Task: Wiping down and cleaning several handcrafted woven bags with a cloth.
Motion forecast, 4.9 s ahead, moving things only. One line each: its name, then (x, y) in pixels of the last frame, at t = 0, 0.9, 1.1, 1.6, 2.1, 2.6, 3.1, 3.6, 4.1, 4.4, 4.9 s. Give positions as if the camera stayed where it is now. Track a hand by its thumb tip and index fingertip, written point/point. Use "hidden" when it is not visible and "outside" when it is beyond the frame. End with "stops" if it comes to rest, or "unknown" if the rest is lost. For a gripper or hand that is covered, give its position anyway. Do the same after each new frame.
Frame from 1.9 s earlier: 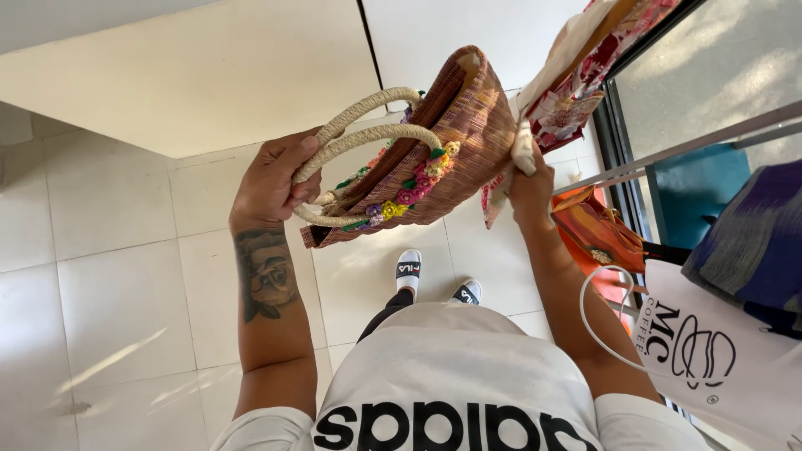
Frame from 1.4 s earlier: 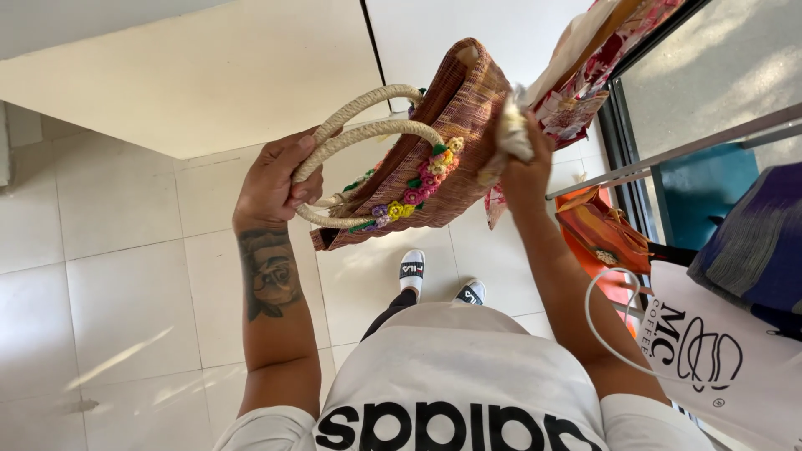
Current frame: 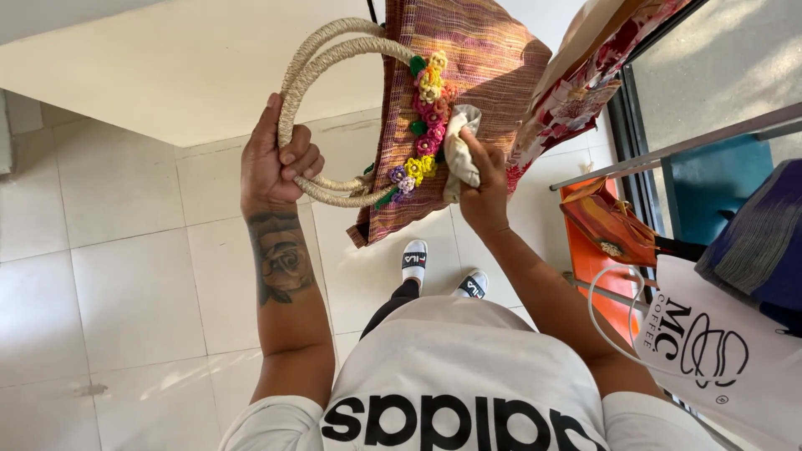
striped woven bag with rope handles and flowers: (436, 115) (425, 121) (409, 170) (396, 203) (392, 207) (400, 191) (405, 187) (374, 163) (430, 208) (434, 230) (408, 219)
white cleaning cloth: (460, 150) (490, 161) (436, 133) (436, 138) (436, 209) (449, 242) (478, 181) (442, 156) (516, 142) (570, 75) (482, 117)
left hand: (265, 100)/(296, 106) (304, 90)/(326, 88) (373, 118)/(390, 103) (362, 105)/(430, 129) (366, 88)/(402, 86) (387, 90)/(405, 80) (398, 95)/(410, 78) (425, 113)/(439, 101) (435, 140)/(383, 92) (410, 139)/(404, 143) (407, 139)/(392, 144)
right hand: (467, 171)/(469, 135) (496, 168)/(494, 149) (463, 160)/(444, 131) (457, 158)/(427, 122) (460, 227)/(415, 209) (470, 242)/(442, 229) (505, 196)/(473, 168) (424, 174)/(430, 117) (507, 174)/(498, 112) (546, 90)/(570, 54) (494, 137)/(473, 93)

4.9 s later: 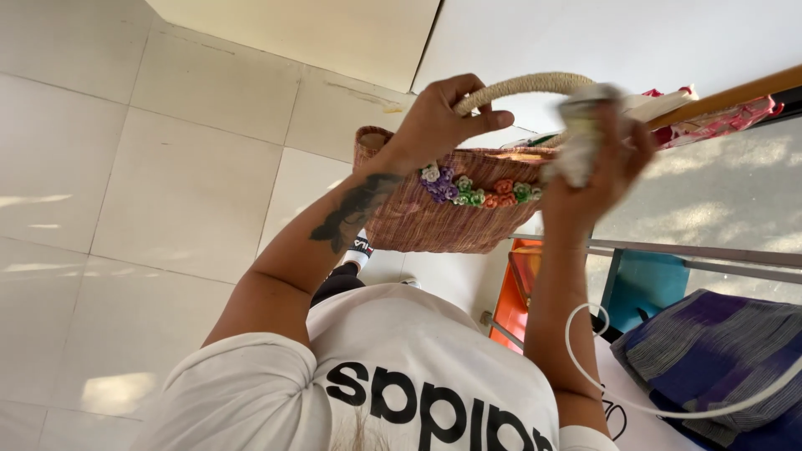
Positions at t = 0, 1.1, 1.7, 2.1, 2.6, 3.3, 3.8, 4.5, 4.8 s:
striped woven bag with rope handles and flowers: (464, 194) (485, 169) (496, 172) (498, 170) (490, 182) (507, 166) (532, 170) (523, 152) (521, 149)
white cleaning cloth: (581, 133) (473, 170) (429, 224) (581, 196) (603, 185) (611, 153) (610, 201) (574, 161) (589, 162)
left hand: (506, 119)/(486, 118) (499, 53)/(513, 64) (491, 46)/(505, 59) (457, 28)/(477, 46) (486, 110)/(489, 107) (476, 120)/(492, 101) (470, 123)/(487, 96) (461, 107)/(467, 82) (443, 106)/(447, 79)
right hand: (574, 157)/(596, 105) (473, 195)/(475, 153) (451, 232)/(416, 215) (563, 203)/(585, 187) (571, 191)/(637, 121) (591, 157)/(618, 123) (600, 186)/(619, 181) (561, 159)/(590, 143) (572, 169)/(595, 147)

